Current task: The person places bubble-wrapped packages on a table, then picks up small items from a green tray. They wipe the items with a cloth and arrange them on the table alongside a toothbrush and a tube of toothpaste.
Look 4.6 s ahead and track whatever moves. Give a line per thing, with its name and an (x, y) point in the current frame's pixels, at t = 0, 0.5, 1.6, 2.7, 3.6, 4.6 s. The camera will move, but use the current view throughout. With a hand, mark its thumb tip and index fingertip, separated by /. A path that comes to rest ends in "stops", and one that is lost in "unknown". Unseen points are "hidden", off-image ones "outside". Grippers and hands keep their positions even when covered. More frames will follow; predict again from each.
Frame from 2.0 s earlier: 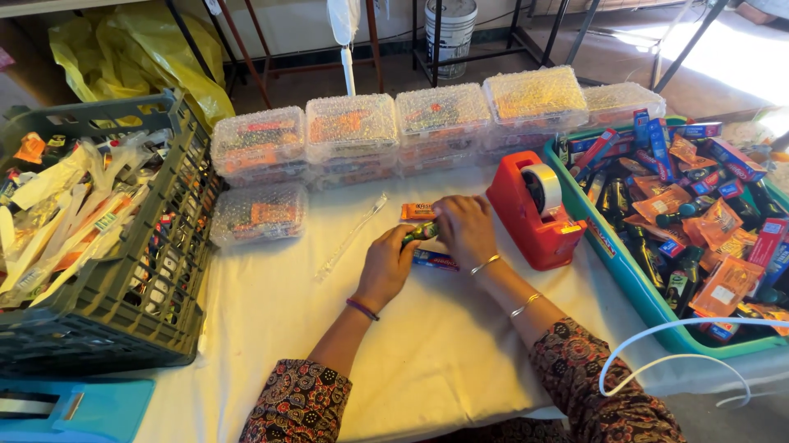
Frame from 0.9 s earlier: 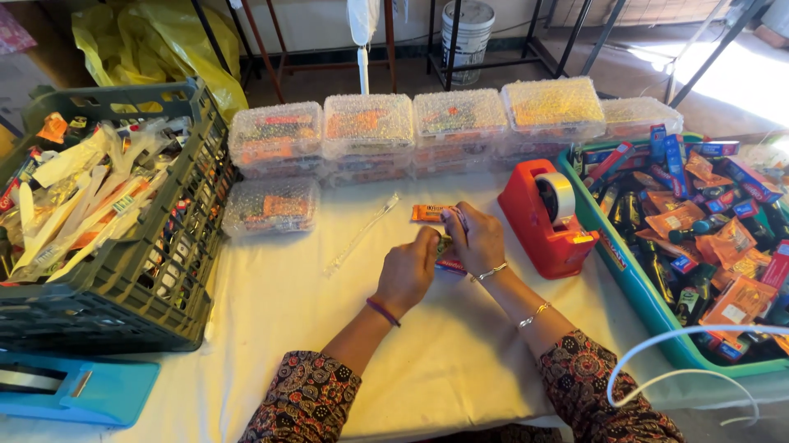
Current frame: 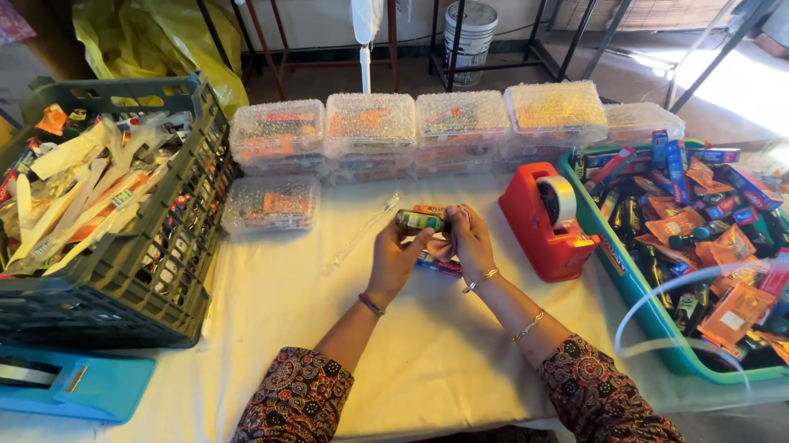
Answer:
small dark green bottle: (422, 221) (438, 240) (430, 230) (439, 217) stops
orange sachet: (429, 210) (429, 210) (429, 210) (439, 215) (433, 233) (397, 212)
small pink cloth: (444, 244) (441, 228) (442, 262) (447, 217) (442, 237) (405, 210)
left hand: (427, 230)/(414, 208) (439, 246)/(438, 242) (421, 228)/(417, 211) (447, 258)/(441, 239) (418, 233)/(416, 216) (388, 221)/(411, 207)
right hand: (450, 207)/(442, 221) (439, 224)/(445, 216) (435, 222)/(427, 235) (446, 221)/(448, 203) (433, 249)/(445, 232) (410, 249)/(407, 223)

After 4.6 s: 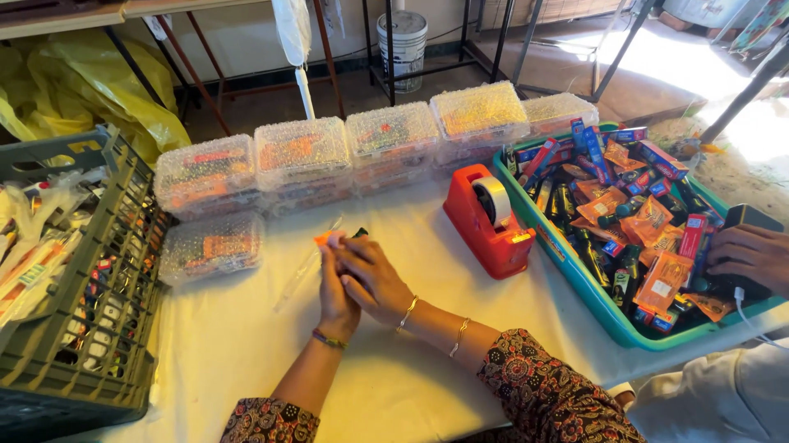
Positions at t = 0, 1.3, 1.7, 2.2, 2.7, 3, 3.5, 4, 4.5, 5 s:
orange sachet: (328, 241) (337, 243) (379, 268) (378, 264) (369, 265) (333, 244) (345, 243) (356, 245) (358, 244) (340, 233)
small pink cloth: (337, 237) (340, 263) (377, 223) (377, 227) (363, 233) (341, 255) (358, 239) (370, 236) (374, 239) (362, 255)
left hand: (324, 250)/(347, 232) (320, 247)/(354, 235) (357, 250)/(380, 232) (364, 256)/(382, 236) (347, 249)/(366, 238) (318, 249)/(347, 233) (335, 250)/(357, 232) (363, 251)/(365, 250) (358, 250)/(357, 246) (339, 246)/(347, 241)
right hand: (348, 276)/(339, 251) (349, 286)/(338, 270) (373, 244)/(372, 230) (371, 250)/(369, 237) (362, 256)/(358, 242) (348, 274)/(341, 260) (359, 263)/(355, 249) (370, 241)/(369, 238) (369, 241)/(369, 249) (356, 254)/(357, 264)

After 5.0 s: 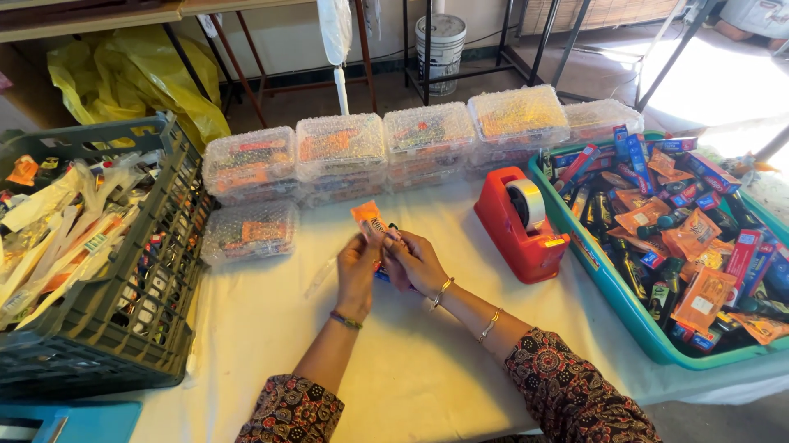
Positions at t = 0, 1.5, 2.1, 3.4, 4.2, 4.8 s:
orange sachet: (370, 221) (380, 244) (374, 244) (386, 233) (388, 241) (382, 237)
small pink cloth: (390, 244) (394, 248) (393, 251) (415, 239) (403, 248) (415, 251)
left hand: (368, 233)/(376, 229) (367, 234)/(371, 229) (362, 232)/(363, 229) (377, 239)/(384, 234) (389, 245)/(390, 239) (383, 244)/(382, 236)
right hand: (385, 242)/(385, 252) (390, 249)/(395, 243) (388, 246)/(396, 255) (420, 215)/(411, 217) (398, 231)/(397, 245) (403, 228)/(408, 245)

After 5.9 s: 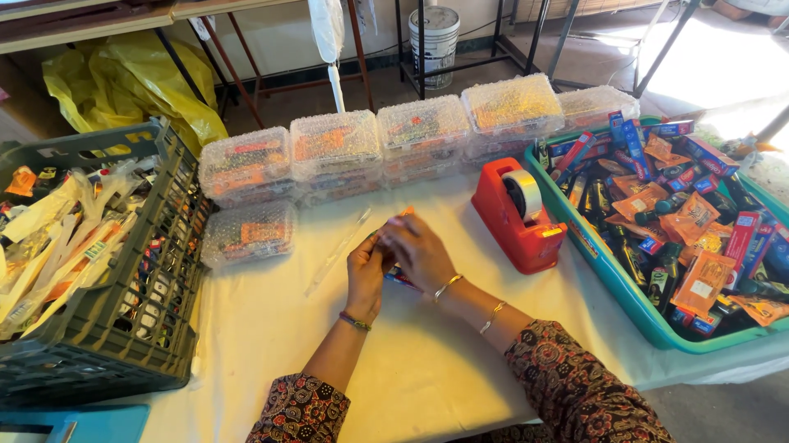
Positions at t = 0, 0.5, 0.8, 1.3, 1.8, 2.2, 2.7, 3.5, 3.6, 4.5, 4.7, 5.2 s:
orange sachet: (399, 221) (392, 238) (392, 236) (390, 231) (379, 227) (383, 222) (369, 225) (393, 235) (376, 223) (392, 237) (378, 226) (380, 228)
small pink cloth: (390, 229) (395, 223) (398, 222) (420, 253) (403, 226) (389, 229) (386, 228) (408, 212) (393, 226) (407, 210) (396, 222) (399, 221)
left hand: (380, 239)/(391, 231) (381, 239)/(392, 230) (382, 238)/(393, 232) (365, 234)/(374, 226) (345, 228)/(379, 219) (365, 234)/(385, 219) (387, 252)/(377, 214) (404, 262)/(407, 226) (392, 256)/(389, 217) (402, 259)/(401, 227) (392, 257)/(388, 220) (395, 262)/(394, 222)
right hand: (390, 238)/(386, 227) (396, 233)/(392, 222) (398, 228)/(396, 219) (408, 222)/(400, 218) (400, 232)/(401, 224) (391, 249)/(382, 231) (391, 255)/(374, 231) (405, 234)/(392, 218) (395, 249)/(381, 232) (401, 235)/(391, 221) (394, 244)/(383, 232) (394, 243)/(386, 230)

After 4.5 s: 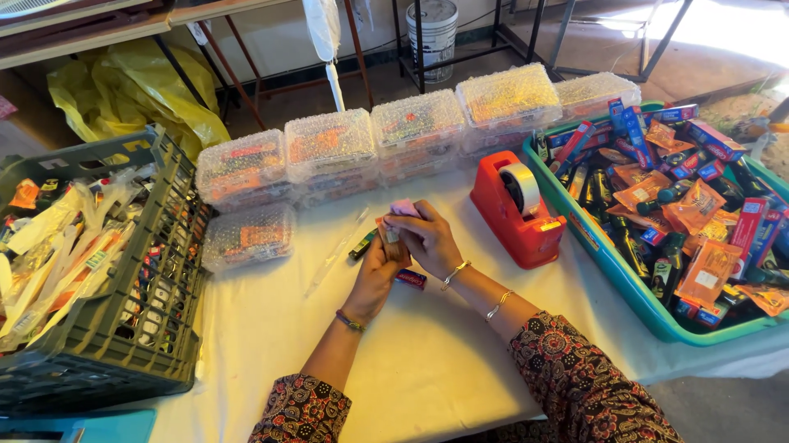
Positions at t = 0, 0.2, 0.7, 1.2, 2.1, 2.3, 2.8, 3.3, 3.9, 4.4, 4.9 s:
orange sachet: (390, 236) (375, 226) (377, 228) (379, 232) (366, 224) (376, 224) (382, 228) (379, 227) (399, 250) (379, 228) (370, 227)
small pink cloth: (403, 209) (392, 222) (395, 221) (401, 246) (374, 236) (381, 235) (385, 234) (371, 241) (404, 225) (385, 237) (383, 245)
left hand: (400, 258)/(398, 226) (390, 256)/(385, 220) (393, 262)/(391, 221) (376, 240)/(367, 209) (358, 232)/(369, 218) (364, 234)/(384, 221) (360, 235)/(388, 223) (358, 237)/(389, 223) (391, 245)/(401, 225) (392, 256)/(388, 218) (378, 252)/(377, 218)
right hand: (397, 234)/(386, 221) (390, 243)/(379, 231) (390, 242)/(382, 230) (393, 231)/(385, 224) (382, 251)/(376, 236) (389, 245)/(383, 231) (392, 245)/(385, 233) (385, 253)/(377, 241) (399, 232)/(393, 220) (390, 244)/(383, 233) (384, 258)/(376, 244)

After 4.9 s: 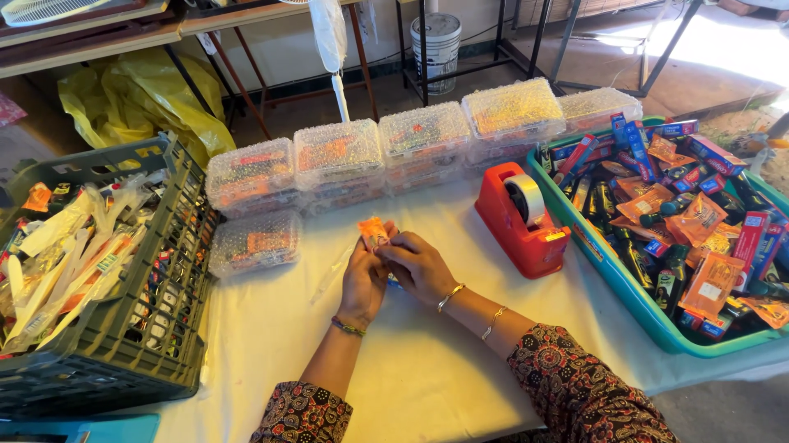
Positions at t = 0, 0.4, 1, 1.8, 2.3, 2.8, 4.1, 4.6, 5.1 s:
orange sachet: (374, 233) (386, 250) (373, 244) (402, 238) (400, 220) (396, 220) (397, 229) (384, 234) (391, 238)
small pink cloth: (387, 250) (403, 236) (401, 254) (429, 246) (378, 234) (388, 236) (420, 246) (416, 214) (394, 233)
left hand: (381, 257)/(380, 223) (379, 239)/(388, 233) (368, 235)/(370, 226) (395, 250)/(399, 249) (390, 251)/(392, 239) (391, 249)/(397, 233) (385, 244)/(383, 224) (389, 244)/(393, 238) (402, 255)/(401, 235)
right hand: (388, 263)/(380, 249) (399, 238)/(394, 226) (394, 240)/(387, 235) (413, 223)/(411, 225) (392, 251)/(375, 238) (399, 246)/(384, 230) (417, 213)/(407, 218) (413, 219)/(413, 217) (402, 246)/(389, 238)

